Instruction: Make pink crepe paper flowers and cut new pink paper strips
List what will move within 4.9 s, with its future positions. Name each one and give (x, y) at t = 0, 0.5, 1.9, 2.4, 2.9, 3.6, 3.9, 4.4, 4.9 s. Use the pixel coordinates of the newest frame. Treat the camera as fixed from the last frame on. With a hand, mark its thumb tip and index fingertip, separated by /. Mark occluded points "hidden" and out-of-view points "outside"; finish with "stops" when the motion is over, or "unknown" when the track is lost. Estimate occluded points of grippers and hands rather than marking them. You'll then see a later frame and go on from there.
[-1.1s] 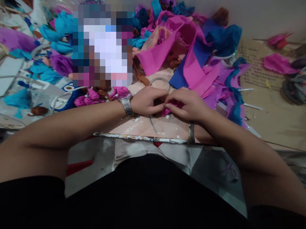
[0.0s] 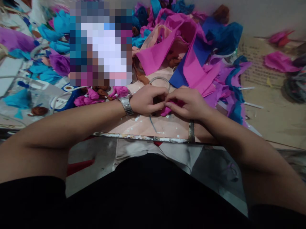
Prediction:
small pink crepe paper piece: (166, 110) (166, 110) (166, 113) (166, 111) (166, 110) (169, 101) (170, 98) (171, 95) (170, 94)
left hand: (167, 106)/(165, 104) (166, 106)/(165, 104) (167, 109)/(162, 107) (168, 104)/(166, 102) (171, 110)/(162, 106) (170, 103)/(167, 98) (169, 102)/(168, 96) (170, 100)/(167, 93) (170, 99)/(171, 91)
right hand: (166, 105)/(165, 104) (166, 106)/(165, 104) (166, 109)/(166, 106) (166, 107)/(165, 103) (164, 108)/(163, 104) (166, 103)/(166, 99) (167, 100)/(166, 96) (169, 97)/(169, 94) (169, 97)/(169, 93)

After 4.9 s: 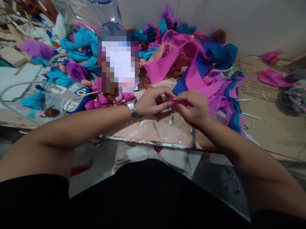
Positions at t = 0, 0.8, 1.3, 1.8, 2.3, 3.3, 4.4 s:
small pink crepe paper piece: (174, 102) (174, 104) (172, 105) (173, 104) (174, 109) (173, 110) (168, 105)
left hand: (174, 107)/(174, 99) (174, 105)/(177, 100) (171, 104)/(175, 101) (174, 102)/(171, 98) (173, 111)/(176, 109) (174, 108)/(172, 107) (173, 100)/(170, 104)
right hand: (172, 104)/(172, 101) (173, 103)/(175, 101) (172, 105)/(174, 102) (171, 107)/(172, 102) (169, 114)/(177, 108) (168, 115)/(168, 106) (171, 106)/(173, 103)

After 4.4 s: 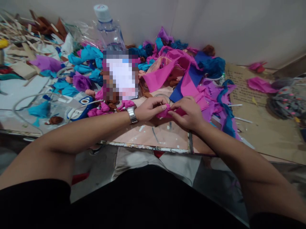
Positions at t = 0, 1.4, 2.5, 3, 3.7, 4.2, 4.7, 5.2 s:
left hand: (169, 107)/(167, 111) (169, 107)/(168, 108) (171, 115)/(171, 111) (168, 101)/(166, 106) (168, 102)/(166, 106) (170, 107)/(167, 110) (168, 109)/(168, 113) (170, 109)/(169, 112)

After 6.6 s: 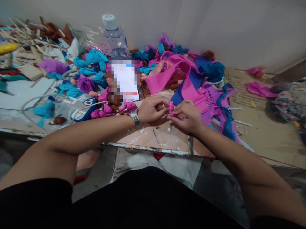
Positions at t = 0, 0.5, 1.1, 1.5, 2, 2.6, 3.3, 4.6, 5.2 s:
left hand: (170, 109)/(168, 107) (169, 110)/(170, 109) (166, 108)/(165, 109) (165, 110)/(162, 111) (167, 106)/(163, 105) (165, 107)/(164, 108) (166, 105)/(163, 105) (169, 111)/(168, 112) (169, 107)/(166, 107)
right hand: (167, 119)/(173, 116) (166, 121)/(172, 118) (169, 116)/(174, 113) (177, 109)/(177, 107) (174, 112)/(176, 109) (172, 113)/(173, 109) (170, 120)/(171, 115) (176, 110)/(178, 107) (177, 107)/(180, 108)

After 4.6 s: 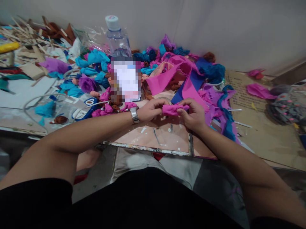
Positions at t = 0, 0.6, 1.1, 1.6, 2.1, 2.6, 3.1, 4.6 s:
small pink crepe paper piece: (173, 110) (175, 108) (171, 113) (174, 116) (170, 111) (169, 114) (168, 106) (168, 106)
left hand: (170, 112)/(169, 113) (170, 108)/(167, 107) (166, 106)/(170, 103) (171, 119)/(176, 114) (169, 110)/(171, 106) (168, 109)/(170, 105) (166, 99)/(165, 93) (158, 96)/(161, 94)
right hand: (177, 111)/(179, 108) (178, 108)/(181, 109) (174, 113)/(178, 113) (168, 121)/(173, 115) (172, 113)/(174, 113) (172, 113)/(172, 112) (169, 115)/(172, 104) (176, 112)/(172, 105)

